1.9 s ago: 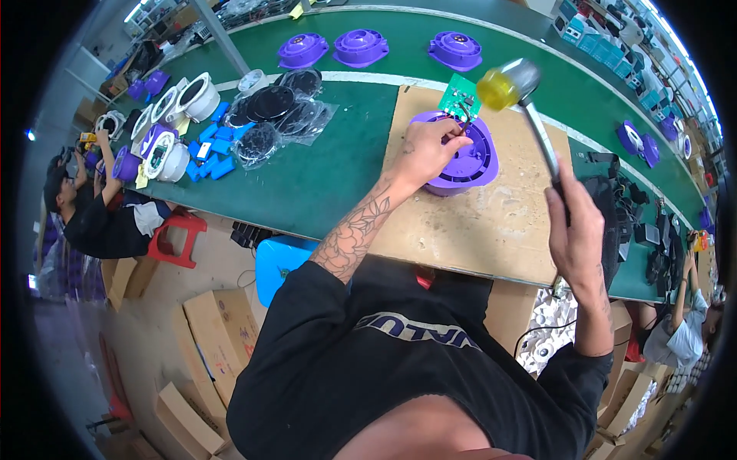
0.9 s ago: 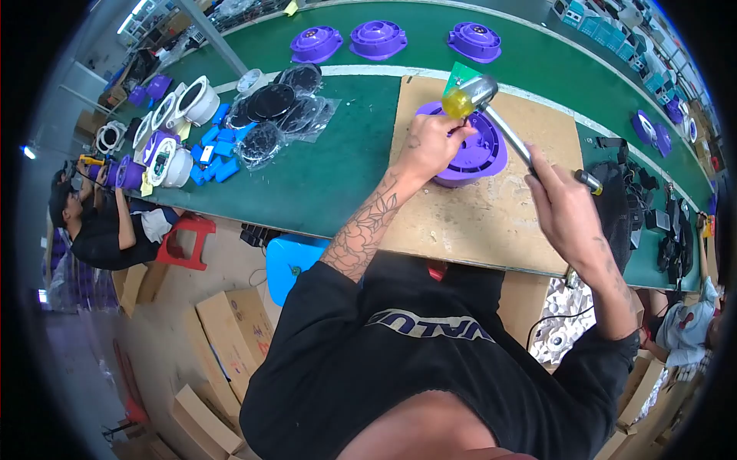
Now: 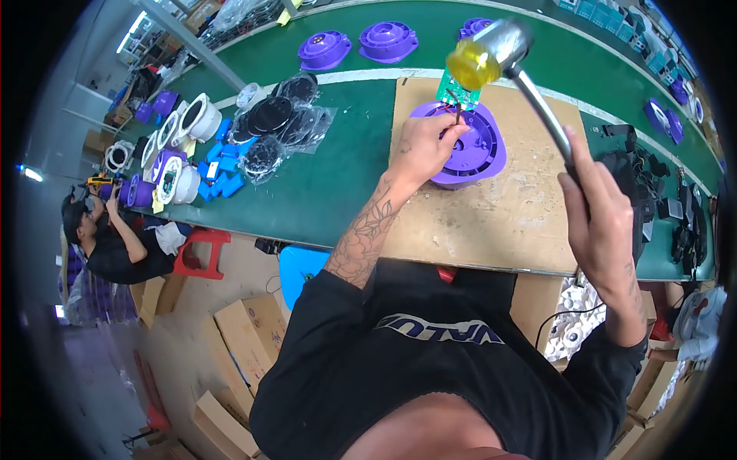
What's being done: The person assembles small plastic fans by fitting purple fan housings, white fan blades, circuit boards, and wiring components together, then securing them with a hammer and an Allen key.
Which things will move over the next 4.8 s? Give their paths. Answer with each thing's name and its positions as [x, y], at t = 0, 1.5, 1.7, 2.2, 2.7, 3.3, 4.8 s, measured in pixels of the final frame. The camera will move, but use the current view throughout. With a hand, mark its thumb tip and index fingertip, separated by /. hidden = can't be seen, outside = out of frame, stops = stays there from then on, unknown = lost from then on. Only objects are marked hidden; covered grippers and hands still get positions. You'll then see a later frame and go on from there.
hammer with yellow-tipped head: [548, 121] [544, 112] [556, 102] [582, 132] [550, 141] stops
Allen key: [457, 117] [465, 120] [464, 119] [456, 116] [374, 134] [378, 151] [378, 151]
purple fan housing with white blade and circuit board: [462, 144] [462, 144] [462, 144] [462, 144] [462, 144] [481, 131] [506, 149]
purple plastic ring: [455, 185] [455, 185] [455, 185] [455, 185] [455, 185] [446, 158] [461, 110]
left hand: [465, 129]/[462, 124] [470, 131]/[466, 126] [470, 133]/[467, 127] [465, 123]/[462, 122] [379, 142]/[369, 134] [464, 183]/[433, 115] [496, 197]/[464, 122]
right hand: [565, 179]/[565, 129] [557, 177]/[549, 133] [567, 166]/[568, 116] [588, 168]/[591, 138] [478, 192]/[482, 142] [484, 177]/[502, 127] [504, 167]/[507, 149]

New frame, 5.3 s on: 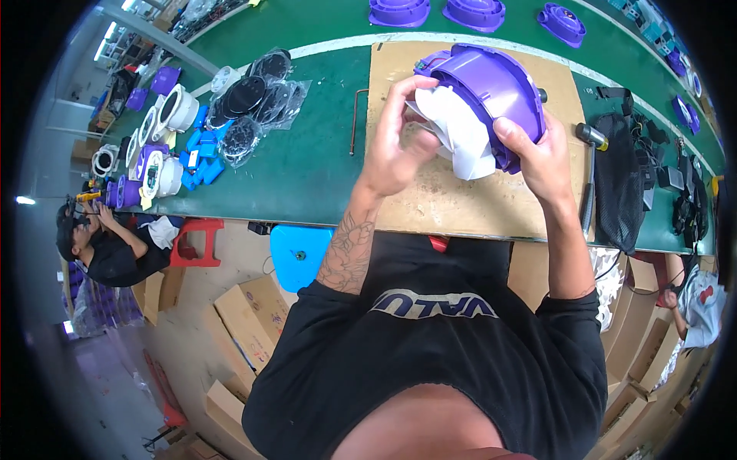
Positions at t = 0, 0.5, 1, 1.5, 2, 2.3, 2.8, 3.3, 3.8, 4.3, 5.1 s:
purple fan housing with white blade and circuit board: [484, 106] [477, 112] [471, 114] [467, 116] [471, 107] [474, 107] [476, 110] [474, 106] [479, 106] [484, 111] [479, 116]
purple plastic ring: [430, 66] [421, 70] [415, 66] [407, 69] [407, 67] [413, 65] [413, 77] [412, 73] [413, 73] [429, 67] [423, 71]
left hand: [450, 146]/[426, 81] [416, 81]/[426, 97] [429, 94]/[419, 110] [429, 88]/[419, 109] [396, 102]/[425, 110] [398, 96]/[433, 105] [408, 96]/[432, 100] [407, 90]/[429, 92] [453, 139]/[463, 121] [457, 114]/[454, 104] [447, 119]/[445, 112]
right hand: [492, 120]/[493, 107] [484, 136]/[481, 116] [473, 138]/[475, 118] [474, 127]/[476, 122] [506, 103]/[494, 104] [500, 123]/[494, 112] [493, 132]/[490, 119] [491, 123]/[490, 116] [482, 107]/[482, 112] [472, 112]/[475, 119] [461, 131]/[466, 126]

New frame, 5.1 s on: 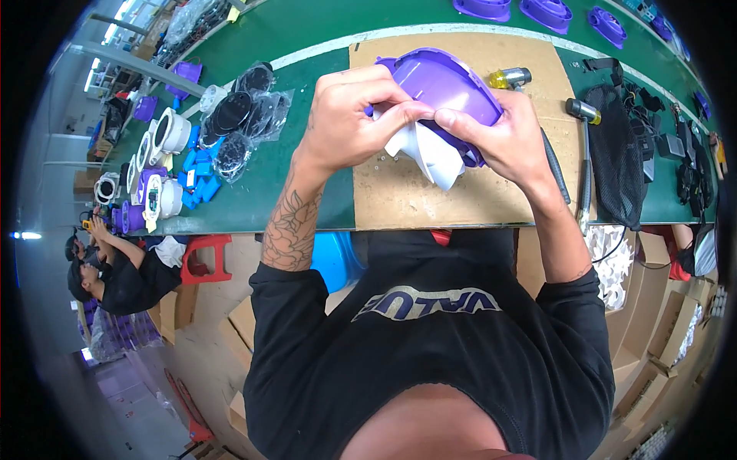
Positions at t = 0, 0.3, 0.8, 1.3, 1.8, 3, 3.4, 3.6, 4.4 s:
hammer with yellow-tipped head: [546, 146] [546, 146] [546, 146] [546, 146] [546, 146] [546, 146] [546, 146] [546, 146] [535, 128]
Allen key: [338, 123] [338, 123] [338, 123] [338, 123] [338, 123] [338, 123] [354, 112] [339, 108] [417, 73]
purple fan housing with white blade and circuit board: [443, 103] [439, 104] [439, 149] [434, 170] [435, 171] [466, 88] [436, 98] stops
purple plastic ring: [385, 67] [382, 65] [367, 95] [382, 96] [386, 98] [425, 123] [414, 148] [414, 148] hidden
left hand: [422, 111]/[419, 104] [403, 121]/[400, 115] [368, 162]/[378, 134] [367, 167]/[383, 145] [382, 169]/[387, 142] [405, 106]/[423, 100] [364, 108]/[360, 99] [342, 120]/[335, 107] [418, 79]/[407, 62]
right hand: [437, 121]/[446, 116] [436, 140]/[454, 99] [466, 190]/[445, 157] [462, 204]/[438, 177] [464, 207]/[439, 179] [465, 135]/[475, 79] [440, 153]/[437, 97] [444, 157]/[433, 103] [536, 141]/[545, 133]

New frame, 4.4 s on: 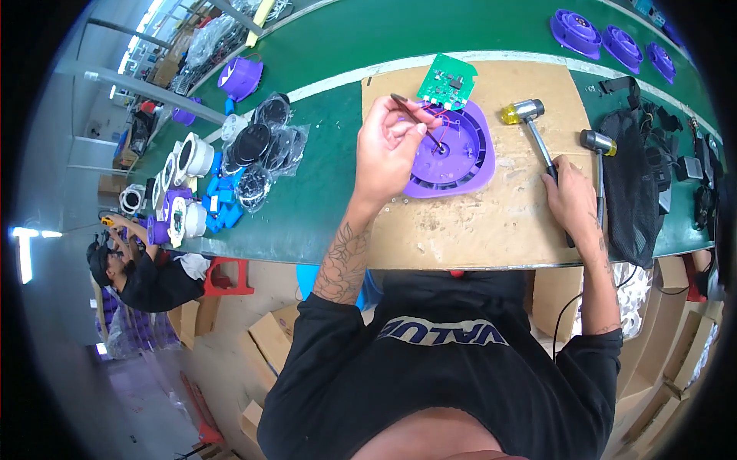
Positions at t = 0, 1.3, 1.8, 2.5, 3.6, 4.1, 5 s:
hammer with yellow-tipped head: [548, 163] [543, 94] [484, 152] [512, 120] [509, 128] [504, 136] [532, 133]
Allen key: [419, 123] [444, 122] [428, 141] [447, 121] [445, 122] [445, 121] [361, 156]
left hand: [423, 125]/[412, 107] [450, 131]/[451, 124] [451, 134]/[452, 129] [451, 132]/[452, 126] [453, 131]/[453, 126] [450, 127]/[451, 123] [365, 166]/[359, 160]
right hand: [549, 177]/[559, 168] [564, 169]/[555, 114] [537, 186]/[520, 137] [552, 177]/[535, 122] [559, 182]/[546, 126] [559, 181]/[547, 125] [478, 195]/[478, 142]

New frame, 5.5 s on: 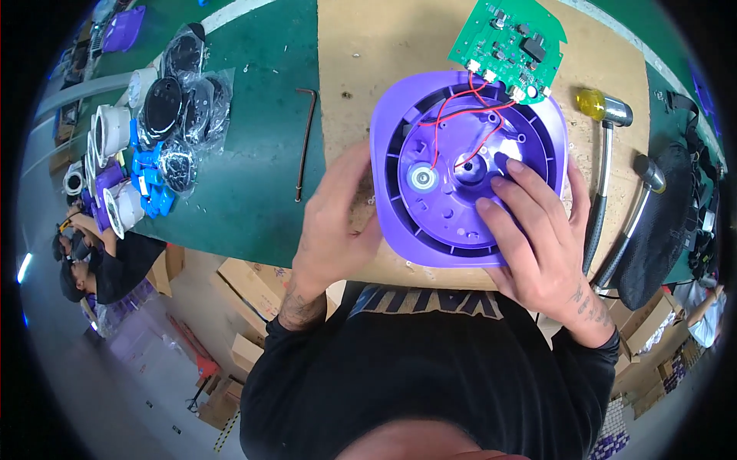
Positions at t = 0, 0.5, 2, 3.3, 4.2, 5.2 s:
purple fan housing with white blade and circuit board: [468, 169] [507, 203] [565, 295] [541, 259] [533, 308] [531, 301]
purple plastic ring: hidden [424, 196] [431, 223] stops
left hand: [386, 204]/[376, 145] [453, 235]/[410, 125] [506, 305]/[483, 193] [472, 133]/[453, 165] [485, 279]/[505, 270] [489, 255]/[493, 232]
right hand: [495, 243]/[490, 202] [490, 271]/[539, 204] [566, 279]/[572, 202] [541, 270]/[548, 213] [530, 265]/[531, 207] [516, 276]/[531, 197]

